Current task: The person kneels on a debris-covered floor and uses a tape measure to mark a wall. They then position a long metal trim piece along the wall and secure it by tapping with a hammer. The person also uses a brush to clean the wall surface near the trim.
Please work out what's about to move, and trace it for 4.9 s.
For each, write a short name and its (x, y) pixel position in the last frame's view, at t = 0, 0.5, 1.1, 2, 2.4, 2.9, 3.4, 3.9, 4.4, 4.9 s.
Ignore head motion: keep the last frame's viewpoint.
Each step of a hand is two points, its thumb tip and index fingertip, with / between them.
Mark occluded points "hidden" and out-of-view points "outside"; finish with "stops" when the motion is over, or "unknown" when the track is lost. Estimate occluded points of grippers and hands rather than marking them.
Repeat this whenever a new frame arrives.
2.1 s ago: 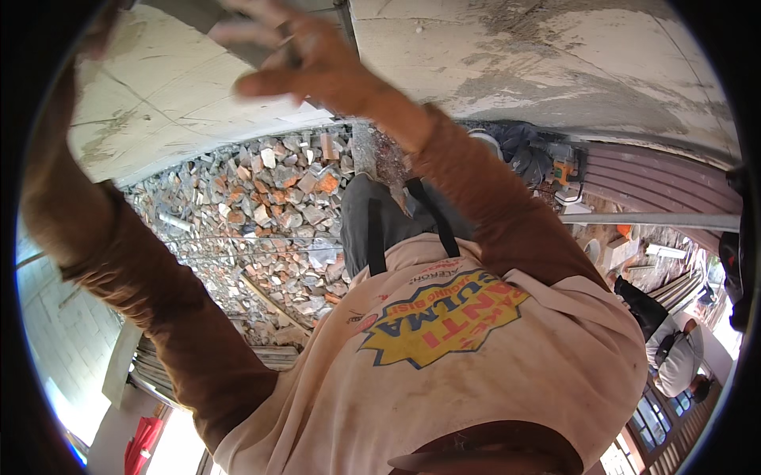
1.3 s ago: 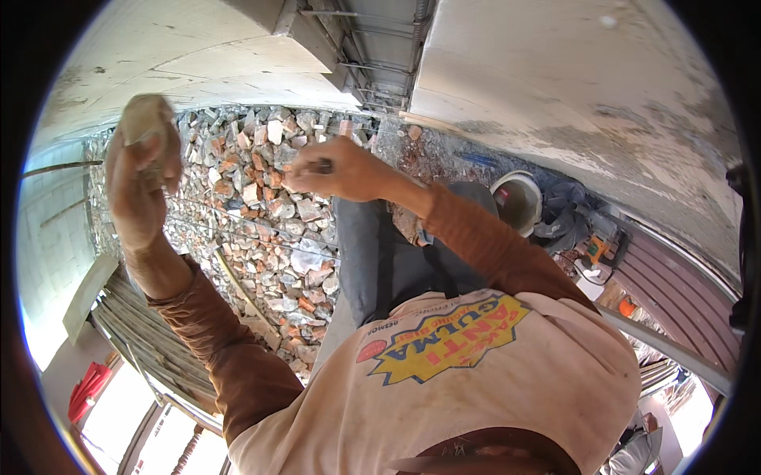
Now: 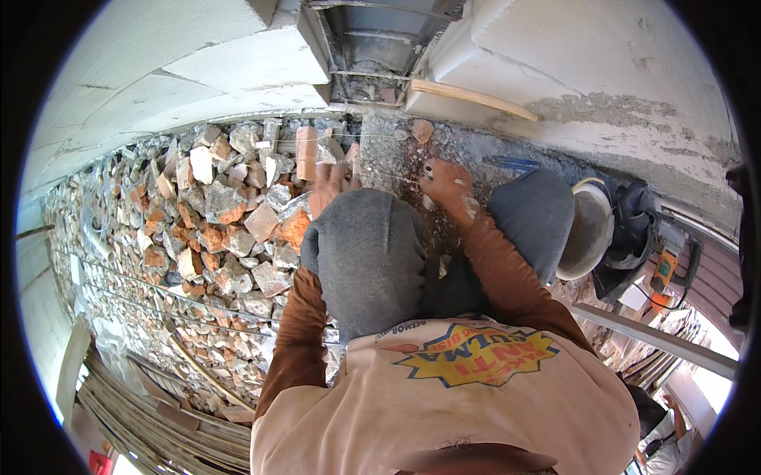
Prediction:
dark pencil: (428, 173) (444, 173) (429, 157) (448, 83) (465, 91) (477, 89) (476, 89) (474, 89) (462, 101) (442, 98)
left hand: (355, 179)/(343, 169) (352, 136)/(349, 130) (351, 93)/(343, 89) (429, 26)/(433, 18) (445, 23)/(479, 11) (435, 12)/outside (437, 13)/outside (447, 16)/(460, 6) (467, 22)/(480, 13) (455, 39)/(480, 26)
right hand: (423, 177)/(431, 171) (437, 181)/(450, 164) (418, 162)/(427, 147) (420, 84)/(420, 74) (439, 87)/(444, 65) (460, 84)/(462, 69) (459, 83)/(463, 70) (458, 82)/(461, 69) (438, 99)/(434, 82) (417, 100)/(419, 89)

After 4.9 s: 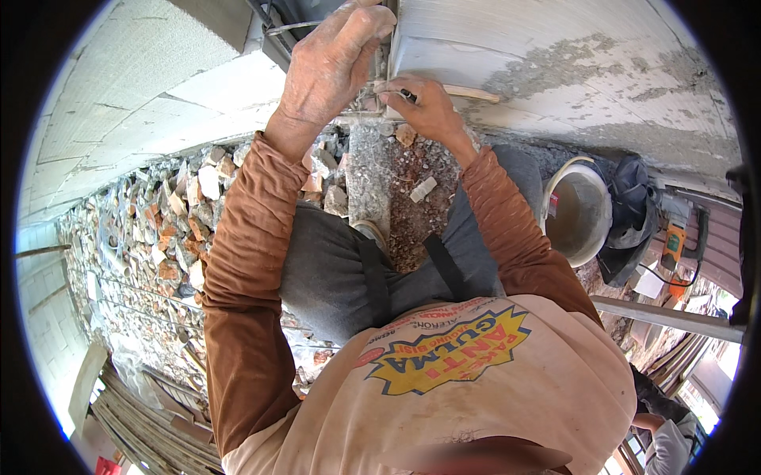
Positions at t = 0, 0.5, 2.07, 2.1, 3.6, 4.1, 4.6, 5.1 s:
dark pencil: (405, 95) (425, 93) (426, 98) (426, 98) (427, 93) (433, 93) hidden hidden
left hand: (376, 34)/(389, 17) (378, 28)/(387, 15) (389, 34)/(399, 15) (390, 34)/(400, 15) (389, 33)/(399, 17) (383, 33)/(394, 20) (440, 71)/(447, 67) (495, 136)/(516, 119)
right hand: (380, 99)/(386, 91) (402, 89)/(397, 76) (408, 96)/(410, 87) (407, 95)/(410, 87) (407, 92)/(407, 85) (412, 88)/(410, 85) (502, 134)/(496, 123) (648, 295)/(645, 293)

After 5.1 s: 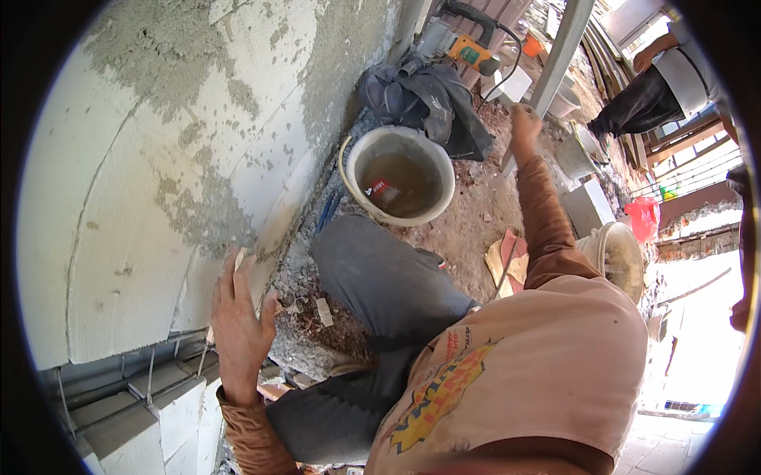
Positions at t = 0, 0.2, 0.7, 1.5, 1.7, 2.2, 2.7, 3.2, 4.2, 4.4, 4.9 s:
orange tape measure with yellow blade: hidden hidden hidden hidden hidden hidden hidden hidden (627, 120) (637, 134) (386, 220)
left hand: (259, 292)/(249, 266) (269, 286)/(255, 277) (412, 305)/(360, 251) (359, 464)/(428, 324) (361, 463)/(450, 372) outside/(418, 426) (426, 344)/(417, 307) (357, 250)/(346, 222) (355, 208)/(347, 190) (368, 208)/(357, 195) (376, 190)/(397, 163)
right hand: (515, 105)/(513, 108) (538, 124)/(537, 132) (556, 139)/(555, 153) (491, 178)/(498, 180) (437, 220)/(445, 217) (543, 138)/(547, 147) (559, 172)/(559, 173) (547, 177)/(549, 182) (614, 107)/(627, 124) (626, 124)/(631, 130) (385, 246)/(367, 199)

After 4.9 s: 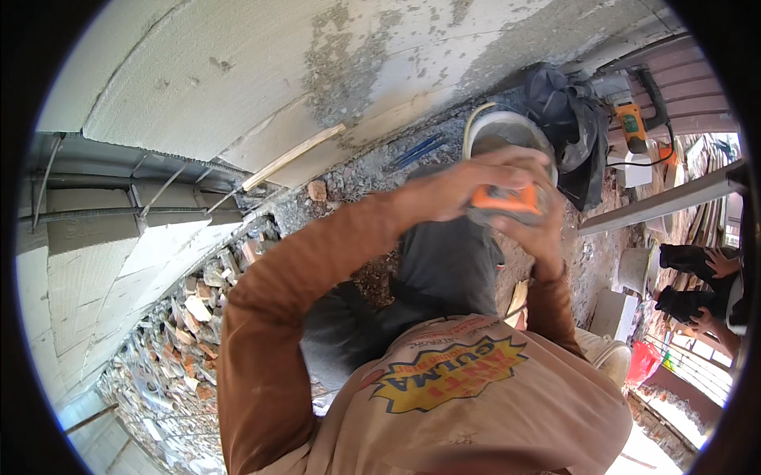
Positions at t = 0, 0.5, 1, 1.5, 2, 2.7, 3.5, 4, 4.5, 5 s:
orange tape measure with yellow blade: (505, 202) (356, 218) (351, 207) (352, 210) (370, 190) (313, 237) (289, 269) (278, 253) (274, 255) (237, 276)
dark pencil: hidden hidden hidden hidden (396, 155) (525, 142) hidden hidden hidden hidden
dark fabric bag: (571, 128) (578, 117) (589, 131) (586, 123) (577, 133) stops
left hand: (525, 174)/(542, 164) (363, 211)/(380, 201) (357, 196)/(370, 191) (359, 197)/(364, 198) (387, 190)/(374, 177) (330, 207)/(331, 218) (301, 242)/(303, 252) (292, 223)/(290, 234) (282, 225)/(281, 238) (243, 252)/(241, 263)
right hand: (490, 223)/(501, 172) (514, 92)/(513, 88) (537, 113)/(544, 112) (530, 101)/(536, 101) (386, 175)/(390, 171) (534, 88)/(530, 98) (547, 78)/(538, 79) (537, 84)/(528, 84) (510, 101)/(501, 101) (541, 86)/(533, 87)

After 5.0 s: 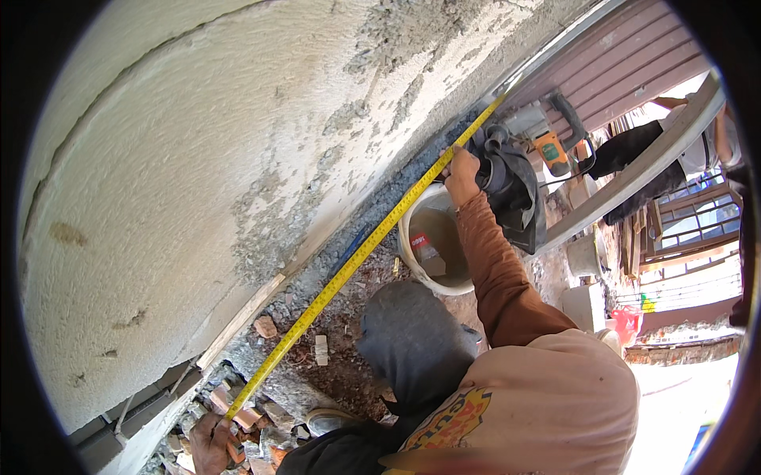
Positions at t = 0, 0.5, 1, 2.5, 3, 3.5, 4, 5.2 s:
orange tape measure with yellow blade: (231, 446) (222, 448) (214, 435) (207, 419) (217, 409) (211, 406) (212, 406) (213, 399)
dark pencil: hidden hidden hidden hidden hidden hidden (414, 207) (225, 326)
left hand: (225, 422)/(227, 431) (209, 421)/(214, 434) (205, 415)/(209, 426) (192, 385)/(195, 402) (200, 375)/(203, 388) (200, 372)/(203, 383) (198, 370)/(202, 386) (196, 363)/(204, 379)
right hand: (456, 143)/(448, 147) (459, 134)/(451, 135) (445, 152)/(449, 153) (446, 127)/(444, 126) (445, 127)/(442, 127) (446, 129)/(441, 129) (396, 177)/(380, 191) (220, 345)/(216, 335)

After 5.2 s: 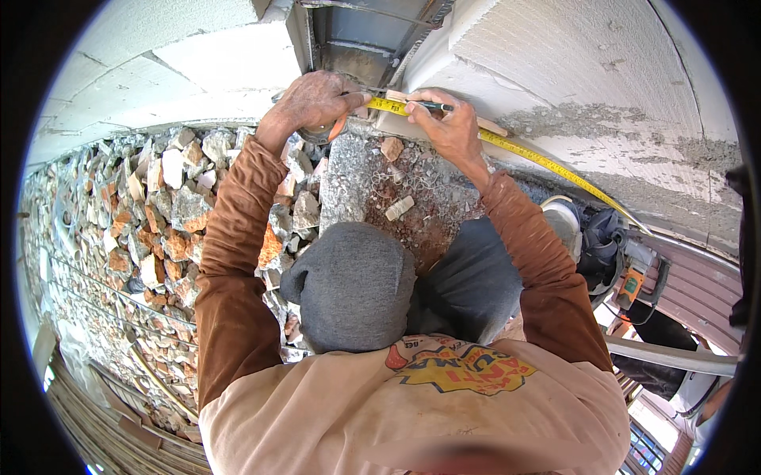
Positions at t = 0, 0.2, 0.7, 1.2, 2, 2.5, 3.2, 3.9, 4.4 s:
orange tape measure with yellow blade: (328, 127) (328, 128) (329, 127) (329, 127) (329, 129) (330, 128) (327, 129) (281, 181) (239, 185)
left hand: (371, 93)/(343, 109) (369, 92)/(340, 111) (368, 96)/(347, 109) (369, 95)/(347, 109) (369, 93)/(345, 106) (369, 92)/(345, 110) (367, 103)/(340, 118) (322, 161)/(308, 174) (297, 153)/(287, 165)
right hand: (410, 108)/(409, 101) (411, 106)/(409, 101) (410, 104)/(408, 99) (411, 104)/(409, 101) (414, 103)/(409, 100) (414, 102)/(409, 98) (582, 185)/(577, 185) (566, 191)/(559, 187) (562, 190)/(556, 187)

